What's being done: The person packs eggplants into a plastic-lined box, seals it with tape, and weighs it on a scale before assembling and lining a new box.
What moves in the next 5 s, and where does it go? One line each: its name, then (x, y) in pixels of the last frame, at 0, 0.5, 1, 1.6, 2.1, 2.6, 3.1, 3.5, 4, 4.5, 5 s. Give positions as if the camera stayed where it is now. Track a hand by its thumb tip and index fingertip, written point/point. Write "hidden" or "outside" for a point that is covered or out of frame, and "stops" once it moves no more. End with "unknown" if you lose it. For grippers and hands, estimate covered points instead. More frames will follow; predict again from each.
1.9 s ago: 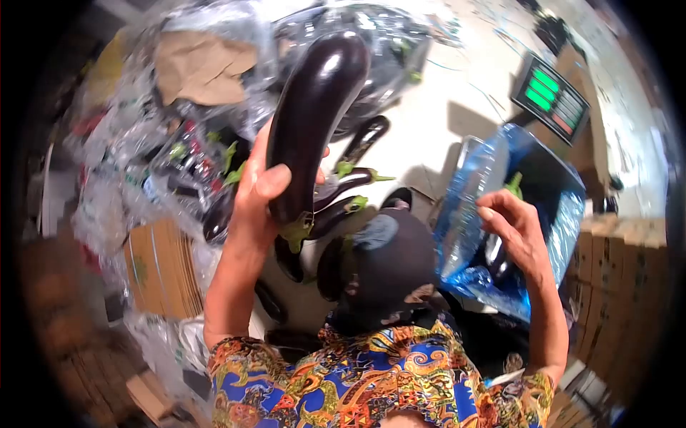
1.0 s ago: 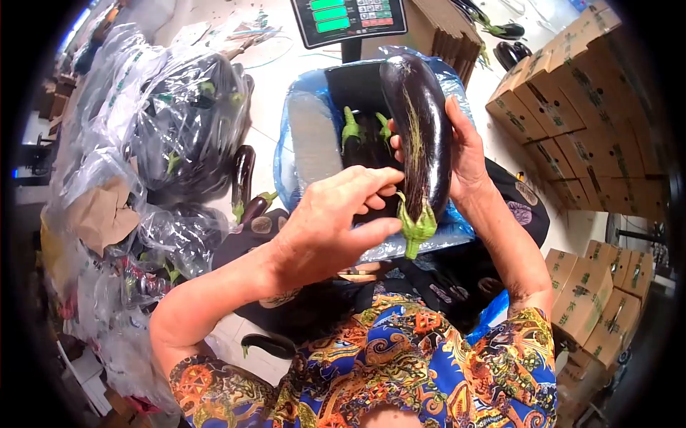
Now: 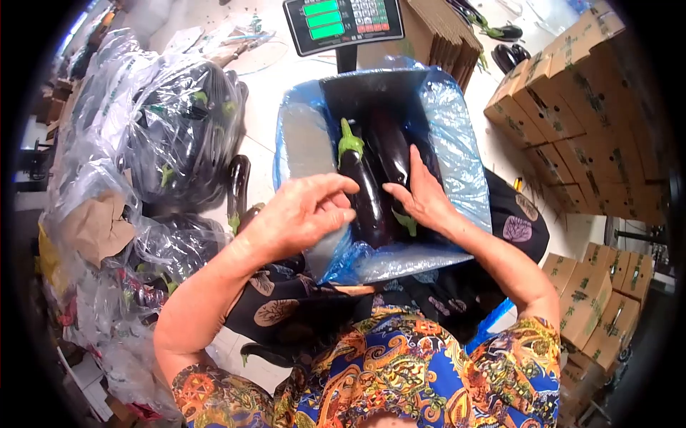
long dark eggplant: (362, 190) (362, 190) (362, 190) (369, 191) (378, 186) (205, 191) (247, 196) stops
plump glossy eggplant: hidden hidden hidden hidden hidden hidden (185, 313) (185, 313) (181, 304) (246, 275) (265, 236)
left hand: (348, 214)/(352, 193) (343, 211)/(350, 181) (339, 146)/(330, 122) (369, 129)/(363, 132) (389, 121)/(381, 112) (137, 188)/(143, 184) (227, 214)/(228, 219) (230, 245)/(231, 244) (192, 309)/(169, 304) (258, 290)/(230, 257) (272, 243)/(261, 222)
right hand: (389, 186)/(417, 145) (426, 173)/(432, 145) (417, 191)/(420, 162) (403, 202)/(417, 148) (405, 195)/(419, 149) (407, 188)/(412, 146) (409, 184)/(414, 140) (410, 178)/(416, 138) stops

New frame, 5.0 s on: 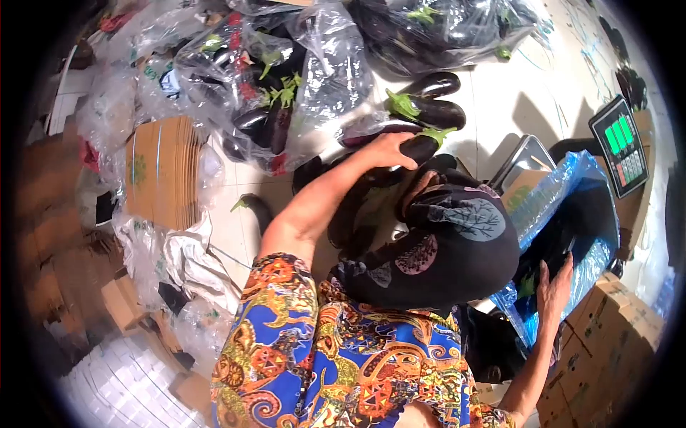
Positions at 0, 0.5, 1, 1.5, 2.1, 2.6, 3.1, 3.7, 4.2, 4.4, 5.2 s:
plump glossy eggplant: (409, 153) (469, 106) (549, 255) (526, 241) (521, 243) (535, 250) (531, 248) (533, 246) (534, 252) stops
left hand: (412, 166)/(417, 139) (473, 63)/(488, 91) (577, 264)/(571, 215) (544, 246)/(554, 205) (531, 258)/(550, 233) (541, 260)/(565, 249) (539, 255)/(562, 246) (556, 245)/(570, 234) (294, 84)/(289, 75) (231, 103)/(205, 84) (242, 81)/(229, 69)
right hand: (547, 263)/(571, 252) (546, 264)/(571, 253) (543, 264)/(561, 265) (542, 272)/(559, 266) (545, 277)/(564, 266) (556, 279)/(571, 268) (552, 279)/(567, 269) (555, 270)/(575, 256) (550, 255)/(560, 237) (540, 240)/(547, 221) (540, 237)/(547, 222)

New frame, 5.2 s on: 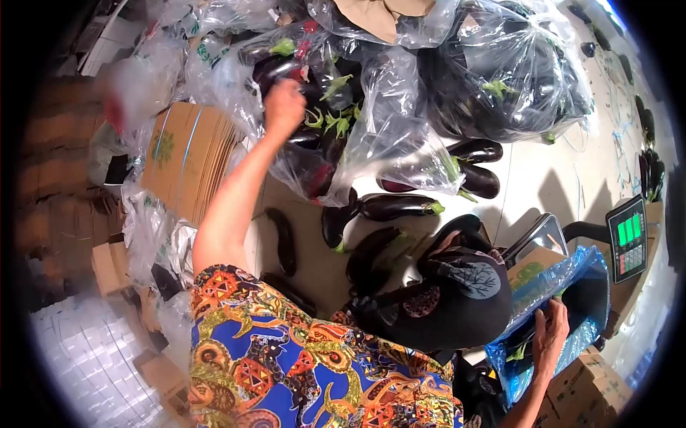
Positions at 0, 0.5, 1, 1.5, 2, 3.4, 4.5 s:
purple eggplant with a large green cap: (331, 148) (347, 155) (362, 146) (460, 177) (513, 203) (576, 340) (513, 207)
left hand: (303, 96)/(291, 80) (338, 132)/(335, 134) (352, 149)/(356, 119) (425, 98)/(476, 102) (526, 128)/(545, 144) (606, 315)/(600, 303) (536, 188)/(535, 163)
right hand: (541, 314)/(550, 302) (543, 311)/(549, 302) (533, 325)/(542, 312) (540, 323)/(549, 313) (549, 309)/(559, 308) (582, 301)/(571, 300) (537, 315)/(559, 307)

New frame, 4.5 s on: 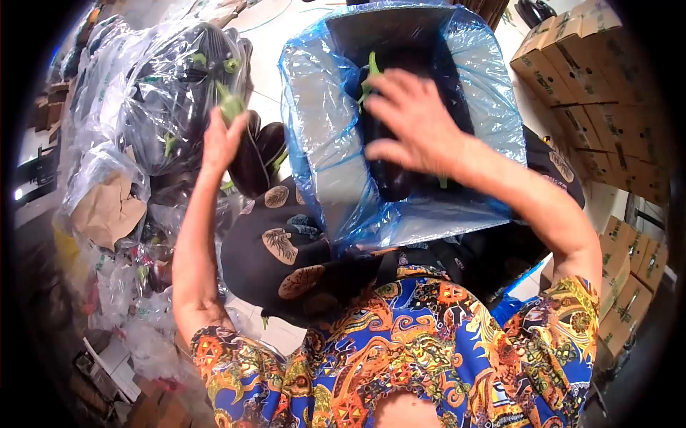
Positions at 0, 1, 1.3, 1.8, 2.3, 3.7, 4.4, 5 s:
purple eggplant with a large green cap: (245, 155) (248, 133) stops
blue plastic liner: (402, 128) (404, 122) (401, 119) (402, 129) (409, 143) (389, 138) (407, 106) (404, 121)
left hand: (244, 114)/(229, 107) (321, 23)/(319, 36) (300, 19)/(307, 15) (350, 179)/(359, 177) (316, 188)/(316, 165) (386, 223)/(368, 207) (410, 104)/(461, 60) (414, 139)/(401, 138)
right hand: (373, 141)/(375, 101) (416, 128)/(412, 93) (459, 35)/outside (497, 125)/(495, 122) (507, 148)/(511, 144) (469, 214)/(474, 210) (422, 121)/(419, 111) (424, 92)/(416, 84)

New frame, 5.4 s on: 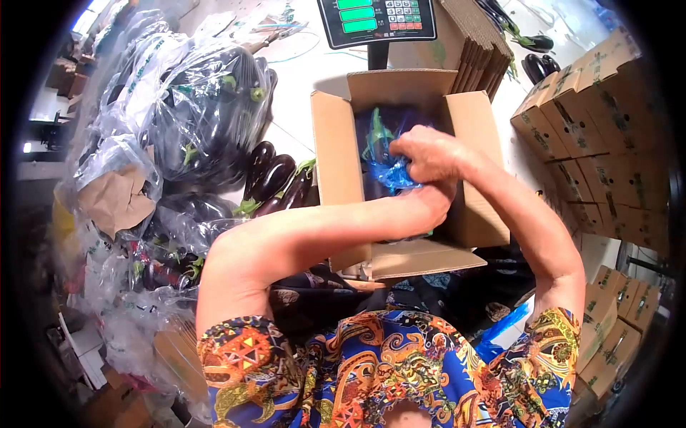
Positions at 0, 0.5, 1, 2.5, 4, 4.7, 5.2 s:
blue plastic liner: (397, 171) (424, 178) (413, 178) (403, 176) stops
left hand: (419, 203)/(424, 197) (422, 165)/(434, 160) (391, 200)/(407, 194) (385, 99)/(395, 75) (403, 217)/(402, 152) (353, 132)/(356, 117) (422, 128)/(417, 89)
right hand: (417, 166)/(401, 159) (407, 198)/(409, 192) (437, 217)/(432, 209) (420, 214)/(425, 207) (469, 187)/(477, 167) (422, 199)/(458, 150) (412, 158)/(441, 120)

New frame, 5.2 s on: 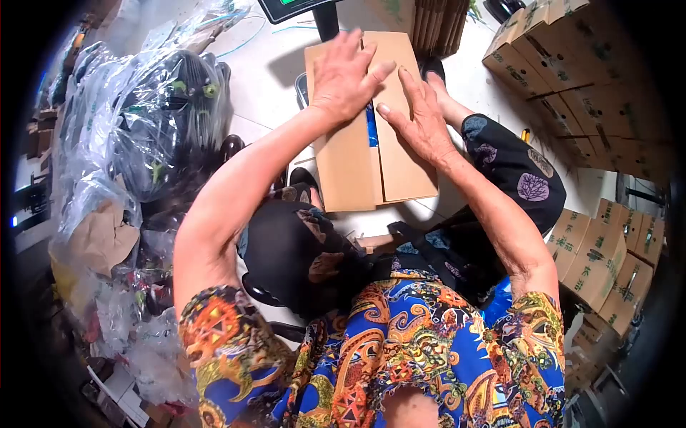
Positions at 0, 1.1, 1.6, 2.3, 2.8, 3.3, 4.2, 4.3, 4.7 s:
yellow tape dispenser: hidden (500, 173) (488, 166) (511, 103) (449, 73) (385, 71) (350, 96) stops
left hand: (385, 82)/(370, 43) (385, 48)/(380, 34) (378, 43)/(373, 31) (423, 28)/(406, 5) (409, 55)/(411, 74) (353, 64)/(356, 71) (299, 120)/(298, 124) (319, 123)/(315, 123) (328, 123)/(321, 120)
right hand: (380, 116)/(403, 70) (481, 124)/(487, 104) (483, 176)/(500, 172) (501, 137)/(511, 99) (457, 125)/(462, 63) (422, 114)/(412, 56) (403, 115)/(384, 74) stops

